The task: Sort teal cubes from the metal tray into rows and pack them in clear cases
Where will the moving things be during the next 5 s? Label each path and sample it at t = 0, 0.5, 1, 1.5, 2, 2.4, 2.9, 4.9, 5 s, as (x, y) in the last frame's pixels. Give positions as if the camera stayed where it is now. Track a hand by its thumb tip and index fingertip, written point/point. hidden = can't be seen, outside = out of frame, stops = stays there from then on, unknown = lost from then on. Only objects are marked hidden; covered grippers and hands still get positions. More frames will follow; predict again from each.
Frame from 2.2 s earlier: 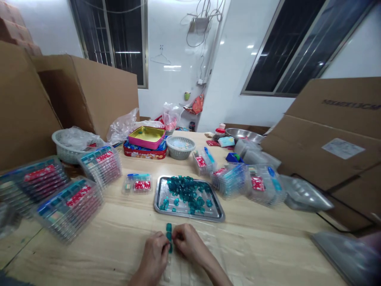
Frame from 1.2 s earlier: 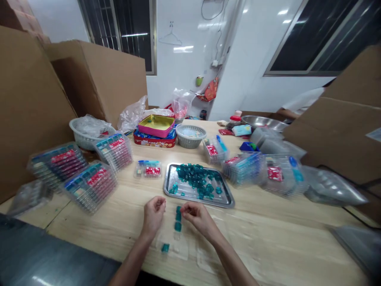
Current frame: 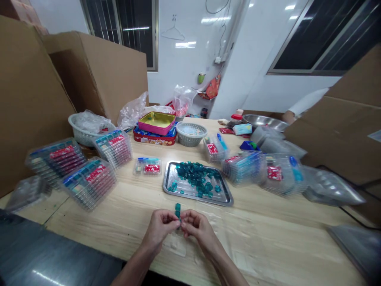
teal cube: (179, 225) (179, 228) (179, 223) (185, 219) (168, 221) stops
teal cube: hidden hidden hidden hidden (218, 189) (188, 212) (179, 219) (154, 233) (154, 233)
clear plastic blister tray: (173, 230) (173, 230) (173, 230) (173, 230) (173, 230) (173, 230) (173, 230) hidden (161, 214)
left hand: (183, 220)/(179, 222) (174, 229)/(175, 231) (177, 224)/(178, 223) (180, 222)/(180, 226) (175, 223)/(179, 224) (184, 213)/(185, 214) (179, 217)/(177, 215) unknown
right hand: (181, 223)/(182, 218) (184, 231)/(180, 232) (183, 225)/(179, 225) (187, 220)/(183, 220) (222, 191)/(216, 187) (189, 214)/(189, 209) (181, 218)/(181, 215) (205, 193)/(200, 191) (207, 193)/(202, 191)

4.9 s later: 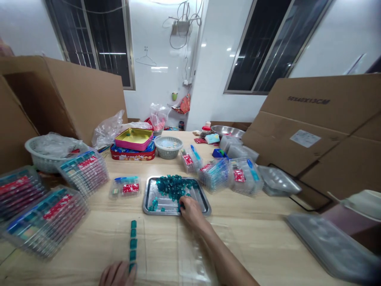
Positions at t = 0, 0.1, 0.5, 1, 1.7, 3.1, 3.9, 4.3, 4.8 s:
teal cube: hidden (181, 205) (196, 221) (184, 225) (190, 224) (199, 229) stops
teal cube: hidden hidden hidden hidden hidden (193, 204) (169, 224) stops
clear plastic blister tray: (192, 249) (192, 249) (193, 254) (185, 253) (172, 253) (170, 247) (165, 250) stops
clear plastic blister tray: hidden hidden hidden hidden (195, 248) (201, 254) stops
right hand: (184, 207)/(180, 206) (186, 207)/(181, 205) (203, 223)/(197, 222) (185, 225)/(184, 228) (194, 227)/(192, 226) (196, 208)/(189, 205) (172, 225)/(171, 226) (178, 213)/(176, 213) (174, 215)/(175, 211)

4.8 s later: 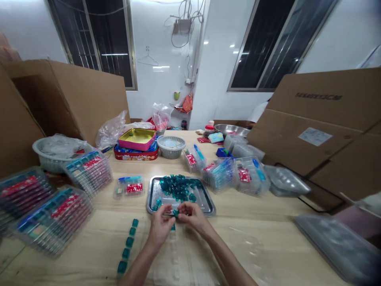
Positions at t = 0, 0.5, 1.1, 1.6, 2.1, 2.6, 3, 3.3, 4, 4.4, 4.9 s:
teal cube: (175, 213) (174, 233) (173, 233) (173, 235) (175, 234) (175, 233) (174, 231) (173, 227) (174, 228) (174, 232) (176, 232)
teal cube: hidden hidden hidden hidden hidden (186, 209) (182, 224) (179, 229) hidden hidden hidden
left hand: (174, 218)/(172, 208) (172, 235)/(173, 236) (172, 231)/(172, 235) (170, 231)/(172, 235) (175, 234)/(177, 239) (174, 231)/(171, 234) (175, 228)/(170, 231) (174, 226)/(168, 228) (173, 229)/(167, 228) (175, 232)/(170, 231) (175, 227)/(173, 226)
right hand: (178, 215)/(179, 211) (178, 234)/(176, 237) (179, 233)/(175, 234) (179, 232)/(175, 234) (188, 203)/(186, 203) (188, 210)/(186, 207) (185, 229)/(182, 223) (182, 234)/(178, 229) (177, 234)/(176, 226) (179, 239)/(174, 234) (182, 236)/(173, 228)

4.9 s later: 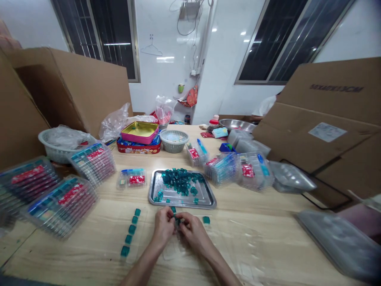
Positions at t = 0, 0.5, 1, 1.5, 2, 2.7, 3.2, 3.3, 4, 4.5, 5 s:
teal cube: (177, 222) (175, 219) (174, 219) (171, 219) stops
teal cube: hidden hidden (179, 222) (180, 225) (178, 236) (175, 238) (169, 241) stops
teal cube: hidden hidden hidden hidden hidden hidden (187, 197) (178, 205) (172, 223) (156, 205) (172, 221)
left hand: (176, 217)/(174, 217) (173, 213)/(176, 217) (180, 225)/(180, 220) (182, 224)/(176, 221) (174, 235)/(176, 233) (172, 241)/(177, 242) (172, 223)/(172, 228) (175, 217)/(176, 220) (173, 215)/(171, 218) (160, 203)/(155, 207) (174, 218)/(168, 223)
right hand: (183, 225)/(174, 218) (184, 225)/(174, 220) (178, 227)/(178, 215) (180, 228)/(183, 220) (183, 231)/(180, 228) (194, 203)/(191, 203) (187, 201)/(187, 197) (182, 209)/(181, 205) (177, 228)/(174, 226) (184, 214)/(180, 210) (171, 220)/(174, 216)

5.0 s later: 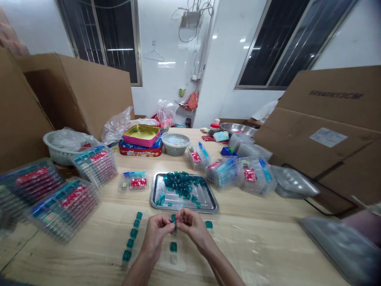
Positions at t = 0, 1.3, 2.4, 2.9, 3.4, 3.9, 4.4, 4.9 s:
teal cube: (209, 225) (209, 225) (209, 225) (209, 225) (199, 226) (172, 219) stops
teal cube: (174, 217) (174, 217) (174, 217) (174, 217) (169, 214) (146, 213) stops
teal cube: (174, 224) (174, 224) (174, 224) (174, 224) (170, 222) (145, 221) stops
teal cube: (175, 225) (174, 237) hidden (169, 231) (169, 230) (142, 229) stops
teal cube: hidden hidden (173, 241) (172, 253) (161, 252) (150, 251) (140, 249) (140, 249)
clear plastic blister tray: (168, 241) (168, 241) (168, 241) (168, 241) (166, 235) (138, 234) stops
clear plastic blister tray: (211, 249) (211, 249) (211, 249) (211, 249) (200, 248) (170, 245) stops
left hand: (177, 223)/(171, 227) (172, 238)/(175, 238) (175, 236)/(173, 234) (166, 245)/(171, 255) (196, 270)/(195, 234) (162, 264)/(165, 231) (178, 222)/(173, 222) (172, 222)/(172, 226)
right hand: (174, 224)/(177, 220) (180, 239)/(176, 240) (176, 244)/(176, 238) (180, 251)/(173, 253) (203, 228)/(201, 226) (188, 194)/(184, 192) (174, 231)/(176, 226) (178, 227)/(176, 225)

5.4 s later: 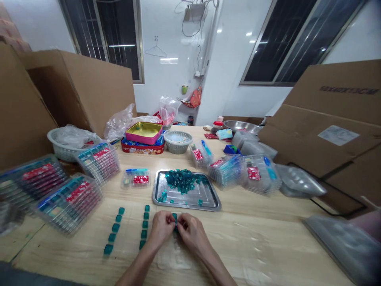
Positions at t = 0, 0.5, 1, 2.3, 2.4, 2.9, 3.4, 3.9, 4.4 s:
teal cube: (176, 231) (178, 229) (187, 227) (180, 233) (181, 234) (176, 237) (175, 229) (177, 230) (174, 231)
teal cube: hidden hidden hidden hidden hidden hidden hidden (185, 201) (176, 209)
left hand: (173, 222)/(175, 224) (173, 223)/(176, 224) (177, 216)/(180, 220) (182, 235)/(177, 227) (181, 235)/(176, 228) (173, 236)/(174, 233) (170, 226)/(176, 229) (173, 227)/(179, 234) (174, 217)/(175, 217)
right hand: (180, 224)/(178, 226) (185, 232)/(183, 233) (188, 228)/(186, 227) (183, 235)/(185, 232) (183, 235)/(185, 232) (178, 235)/(181, 233) (182, 228)/(177, 228) (187, 199)/(183, 199) (179, 207)/(178, 204)

